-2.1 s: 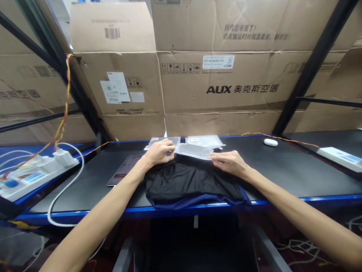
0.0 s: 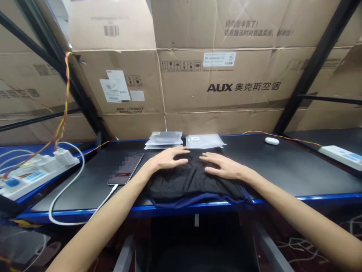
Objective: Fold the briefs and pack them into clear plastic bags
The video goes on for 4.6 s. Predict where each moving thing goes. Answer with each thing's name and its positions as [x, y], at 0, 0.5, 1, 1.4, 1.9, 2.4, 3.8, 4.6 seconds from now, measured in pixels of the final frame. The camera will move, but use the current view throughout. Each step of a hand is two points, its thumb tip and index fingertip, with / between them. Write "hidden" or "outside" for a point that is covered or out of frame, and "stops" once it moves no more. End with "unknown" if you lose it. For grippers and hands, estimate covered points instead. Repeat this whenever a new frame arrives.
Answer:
black briefs: [195, 177] [195, 177] [196, 175] [196, 174] [196, 179] [196, 176] [183, 168] [202, 167]
left hand: [186, 161]/[190, 151] [188, 172]/[192, 156] [181, 151]/[183, 148] [179, 151]/[181, 149] [183, 163]/[182, 164] [180, 180]/[179, 174] [161, 168]/[148, 174] [195, 161]/[200, 156]
right hand: [206, 171]/[199, 159] [206, 175]/[199, 161] [216, 151]/[214, 151] [220, 150]/[215, 149] [223, 164]/[217, 165] [231, 181]/[226, 177] [201, 172]/[197, 162] [212, 165]/[206, 158]

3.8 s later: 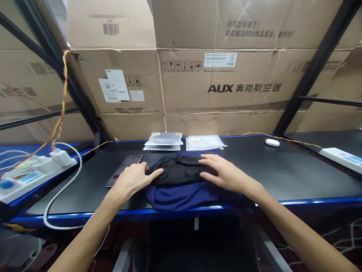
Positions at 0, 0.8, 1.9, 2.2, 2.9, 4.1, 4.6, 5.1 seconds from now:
black briefs: [184, 172] [204, 170] [204, 168] [223, 170] [216, 170] hidden [213, 170] [210, 170]
left hand: [161, 170]/[147, 175] [196, 162]/[200, 158] [186, 164]/[183, 161] [220, 164]/[217, 154] [188, 172]/[188, 158] [197, 158]/[198, 150] [198, 155]/[199, 149] [185, 161]/[194, 160]
right hand: [202, 174]/[198, 163] [212, 167]/[206, 160] [227, 169]/[219, 159] [241, 173]/[234, 165] [221, 171]/[212, 156] unknown

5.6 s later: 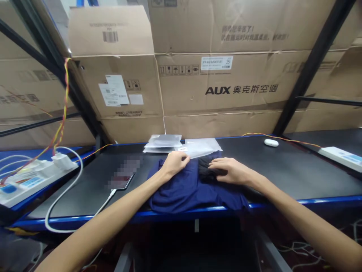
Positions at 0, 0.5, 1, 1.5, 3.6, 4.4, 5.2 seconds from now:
black briefs: [208, 169] [205, 163] [199, 164] [198, 156] [200, 149] [196, 153] hidden
clear plastic bag: [201, 148] [200, 148] [200, 148] [201, 147] [199, 149] [196, 152] [194, 155]
left hand: [189, 157]/[188, 162] [190, 160]/[192, 154] [190, 163]/[196, 158] [188, 162]/[193, 164] [188, 163]/[191, 164] [177, 156]/[182, 157] [199, 169]/[201, 168]
right hand: [218, 176]/[207, 170] [215, 170]/[205, 164] [207, 169]/[196, 163] [201, 157]/[199, 156] [197, 157]/[195, 154] [216, 161]/[209, 157] [207, 169]/[202, 167]

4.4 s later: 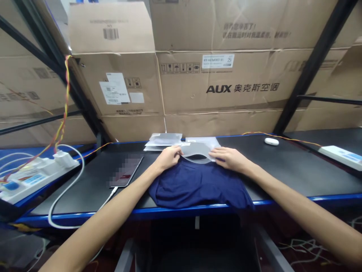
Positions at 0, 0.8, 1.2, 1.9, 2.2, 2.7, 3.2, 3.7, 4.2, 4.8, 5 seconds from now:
clear plastic bag: [197, 150] [195, 153] [198, 155] [200, 157] [203, 159] [176, 134] [168, 135] stops
left hand: [177, 155]/[183, 156] [200, 167]/[201, 166] [193, 164]/[193, 165] [176, 157]/[178, 157] [190, 163]/[202, 155] [169, 140]/[176, 132] [166, 143]/[168, 133] [189, 178]/[194, 163] [185, 158]/[186, 154] [182, 156]/[186, 150] [181, 152]/[185, 150]
right hand: [216, 159]/[209, 155] [207, 167]/[203, 166] [213, 165]/[206, 163] [225, 165]/[215, 164] [223, 166]/[212, 166] [218, 168]/[215, 169] [216, 171]/[212, 170] [207, 176]/[200, 162] [215, 156]/[210, 152] [220, 154]/[215, 151] [223, 152]/[219, 152]

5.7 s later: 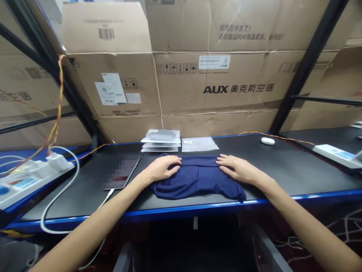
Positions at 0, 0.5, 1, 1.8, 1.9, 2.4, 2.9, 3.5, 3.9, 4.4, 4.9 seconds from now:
navy blue briefs: [198, 177] [196, 176] [194, 174] [193, 165] [192, 165] [186, 164] [183, 163] [195, 164] [195, 164] [191, 162] [204, 165]
left hand: [178, 168]/[182, 166] [174, 199]/[175, 186] [168, 188]/[169, 186] [166, 163]/[164, 164] [166, 161]/[162, 161] [165, 166]/[154, 167] [155, 159]/[159, 149] [187, 169]/[195, 163] [186, 156]/[186, 159] [174, 161]/[170, 160] [201, 165]/[200, 152]
right hand: [221, 169]/[215, 164] [223, 190]/[220, 186] [229, 186]/[225, 186] [224, 165]/[226, 164] [224, 164]/[225, 162] [188, 177]/[183, 166] [203, 172]/[196, 162] [201, 168]/[194, 160] [208, 170]/[201, 159] [206, 168]/[199, 156] [217, 162]/[211, 153]

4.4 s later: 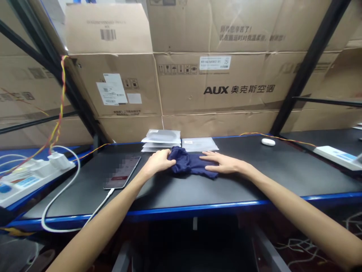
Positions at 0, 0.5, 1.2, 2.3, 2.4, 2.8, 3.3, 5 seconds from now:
navy blue briefs: [191, 162] [204, 166] [199, 166] [205, 167] [205, 167] [204, 165] [202, 164] [199, 149]
left hand: [175, 161]/[170, 160] [201, 165]/[200, 152] [184, 161]/[187, 153] [184, 158]/[185, 160] [184, 159]/[185, 160] [182, 156]/[182, 157] [183, 159]/[189, 154] [185, 160]/[189, 162]
right hand: [206, 169]/[200, 156] [217, 163]/[212, 154] [205, 166]/[197, 156] [214, 176]/[201, 165] [213, 174]/[200, 166] [211, 169]/[200, 163] [209, 170]/[198, 162] [193, 154]/[197, 153]

